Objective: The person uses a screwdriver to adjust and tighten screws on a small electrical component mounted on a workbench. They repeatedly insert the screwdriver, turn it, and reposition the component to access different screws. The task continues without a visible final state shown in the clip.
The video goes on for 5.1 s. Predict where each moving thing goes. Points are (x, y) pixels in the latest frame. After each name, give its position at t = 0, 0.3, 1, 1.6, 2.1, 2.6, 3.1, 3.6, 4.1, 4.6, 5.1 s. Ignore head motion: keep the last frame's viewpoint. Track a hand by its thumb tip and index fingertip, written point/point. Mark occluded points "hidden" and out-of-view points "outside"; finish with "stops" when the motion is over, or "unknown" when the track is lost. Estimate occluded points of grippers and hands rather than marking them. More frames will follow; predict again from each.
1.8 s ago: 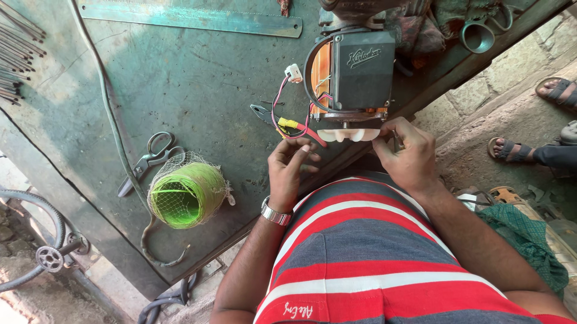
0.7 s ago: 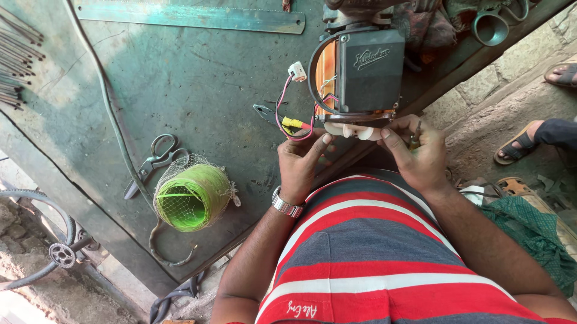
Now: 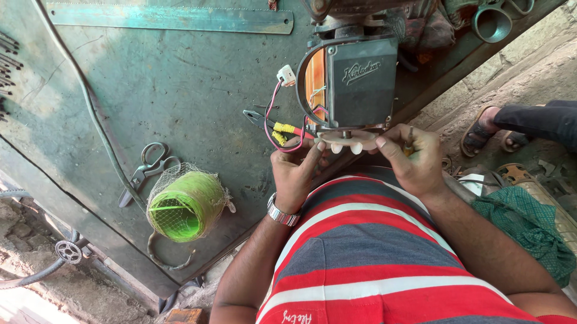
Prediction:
small yellow screwdriver: (408, 144) (407, 140) (409, 140) (433, 100) (413, 99) (395, 98) stops
left hand: (322, 145)/(323, 146) (322, 144)/(322, 145) (321, 150)/(320, 147) (267, 117)/(262, 103) (233, 109)/(233, 103) (276, 162)/(263, 137) (338, 186)/(331, 181) (347, 190)/(347, 184) (343, 188)/(341, 184) (327, 162)/(326, 162) unknown
right hand: (380, 140)/(374, 144) (377, 137)/(372, 141) (384, 140)/(385, 142) (421, 99)/(429, 69) (399, 105)/(399, 71) (413, 90)/(416, 75) (344, 197)/(342, 186) (363, 172)/(366, 174) (350, 189)/(354, 184) (361, 212)/(354, 200) (394, 219)/(384, 212)

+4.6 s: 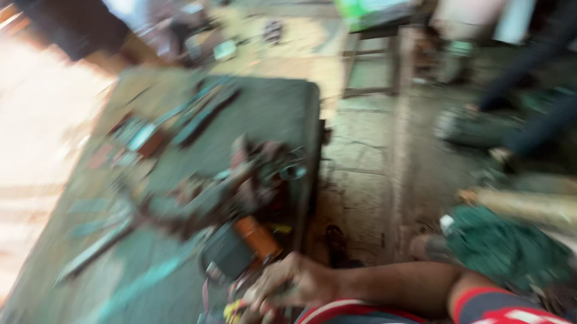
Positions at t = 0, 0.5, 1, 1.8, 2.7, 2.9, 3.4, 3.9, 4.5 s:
water pump with grey and orange motor: (218, 234) (218, 234) (218, 234) (218, 234) (222, 226) (223, 225) (226, 223) (228, 226) (233, 229)
right hand: (269, 309)/(260, 304) (289, 297)/(283, 298) (277, 296)/(271, 292) (278, 268)/(269, 259) (266, 269)/(261, 263) (268, 267)/(264, 260) (264, 266)/(263, 259) (266, 269)/(256, 266) (266, 276)/(258, 270)

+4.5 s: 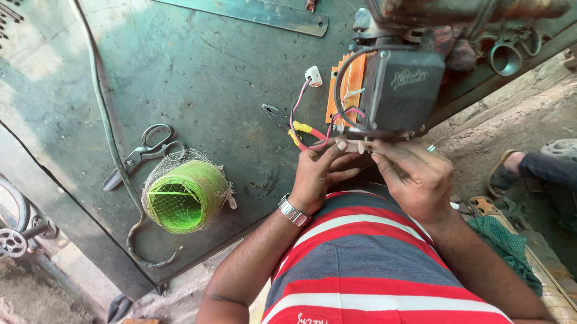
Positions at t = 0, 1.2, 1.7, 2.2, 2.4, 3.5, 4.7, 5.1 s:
water pump with grey and orange motor: (398, 72) (398, 66) (398, 66) (398, 66) (398, 66) (398, 66) (394, 52) (388, 67)
white plastic motor fan: (361, 145) (363, 159) (371, 160) (371, 160) (371, 160) (371, 160) (399, 148) (402, 162)
red and yellow handled pliers: (298, 131) (298, 131) (298, 131) (285, 147) (280, 151) (409, 174) (441, 136) (433, 137)
left hand: (341, 145)/(349, 140) (338, 150)/(343, 149) (330, 172)/(325, 145) (310, 160)/(298, 150) (294, 163)/(289, 163) (376, 203)/(374, 190) outside outside
right hand: (377, 156)/(378, 145) (376, 172)/(377, 165) (427, 173)/(426, 161) (422, 172)/(419, 163) (418, 173)/(414, 164) (397, 197)/(390, 176) (442, 148)/(436, 104) (432, 150)/(430, 108)

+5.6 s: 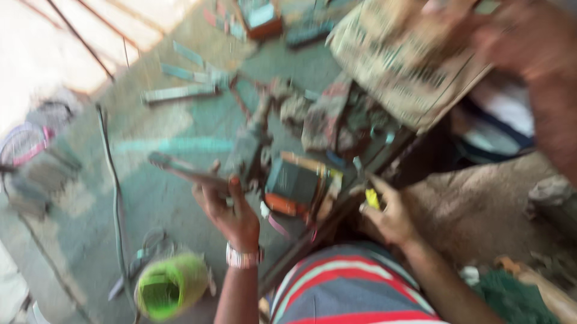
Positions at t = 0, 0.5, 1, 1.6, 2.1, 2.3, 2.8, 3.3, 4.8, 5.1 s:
water pump with grey and orange motor: (269, 176) (265, 178) (252, 175) stops
white plastic motor fan: (328, 200) (324, 193) (325, 187) (326, 190) hidden hidden hidden hidden hidden hidden
red and yellow handled pliers: (371, 194) (358, 215) (360, 220) (354, 220) (355, 217) (359, 210) (354, 218) (357, 212) (350, 221) (347, 229)
left hand: (233, 174)/(227, 179) (241, 191)/(192, 182) (319, 207)/(323, 180) (318, 204)/(321, 187) (318, 199)/(331, 152) (320, 193)/(330, 149) (318, 193)/(326, 146) (316, 198)/(325, 148) (318, 200)/(323, 163) (317, 204)/(322, 165)
right hand: (361, 206)/(359, 174) (355, 223)/(350, 191) (363, 239)/(354, 197) (361, 237)/(351, 204) (361, 234)/(353, 201) (359, 225)/(354, 194) (360, 234)/(350, 201) (356, 226)/(352, 192) (355, 236)/(346, 198) (351, 243)/(341, 203)

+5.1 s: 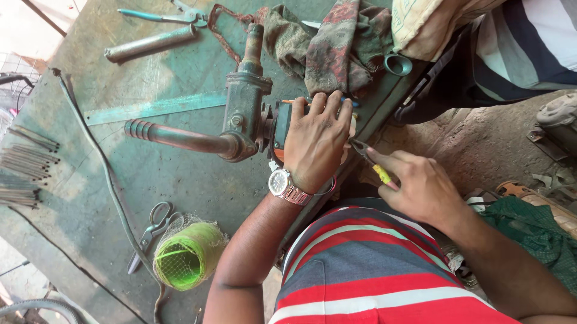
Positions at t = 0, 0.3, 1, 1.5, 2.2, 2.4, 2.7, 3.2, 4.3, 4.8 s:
red and yellow handled pliers: (379, 170) (382, 166) (377, 167) (397, 155) (399, 159) (378, 173) (376, 171) (393, 165) (384, 173) (381, 173)
left hand: (343, 147)/(347, 100) (341, 146)/(345, 100) (340, 144)/(345, 107) (344, 147)/(349, 102) (342, 144)/(354, 90) (342, 147)/(350, 107) (342, 145)/(347, 100) (343, 150)/(348, 109) (344, 153)/(343, 136) (344, 154)/(343, 140)
right hand: (383, 184)/(370, 142) (388, 173)/(378, 133) (383, 183)/(370, 141) (389, 167)/(395, 125) (391, 172)/(397, 131) (379, 186)/(368, 147) (381, 180)/(374, 140) (390, 177)/(388, 137) (378, 181)/(378, 141) (377, 185)/(372, 143)

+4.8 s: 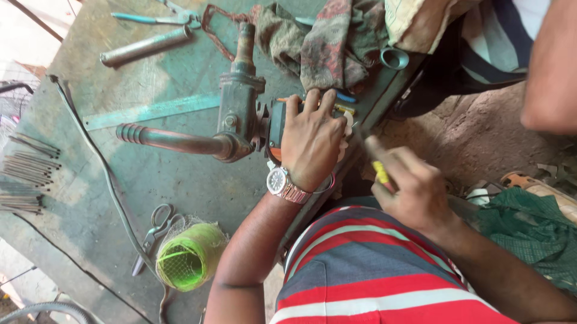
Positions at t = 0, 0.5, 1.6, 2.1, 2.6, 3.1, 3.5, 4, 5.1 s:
white plastic motor fan: (346, 131) (348, 129) (346, 137) (347, 141) (348, 145) (348, 144) (350, 144) (351, 143) (327, 166)
red and yellow handled pliers: (379, 168) (374, 166) (382, 161) (396, 155) (391, 139) (348, 65) (352, 63) (352, 63) (342, 66)
left hand: (342, 150)/(340, 136) (340, 146)/(340, 128) (341, 144)/(342, 122) (341, 92)/(341, 92) (342, 140)/(341, 115) (347, 118)/(341, 112) (347, 134)/(345, 126) (346, 134)/(344, 122) (327, 146)/(321, 141)
right hand: (376, 180)/(368, 138) (378, 185)/(361, 145) (383, 171)/(373, 131) (396, 168)/(394, 126) (387, 155)/(384, 120) (348, 78)/(345, 50) (350, 112)/(346, 98) (348, 106)/(345, 95) (325, 62)/(341, 15)

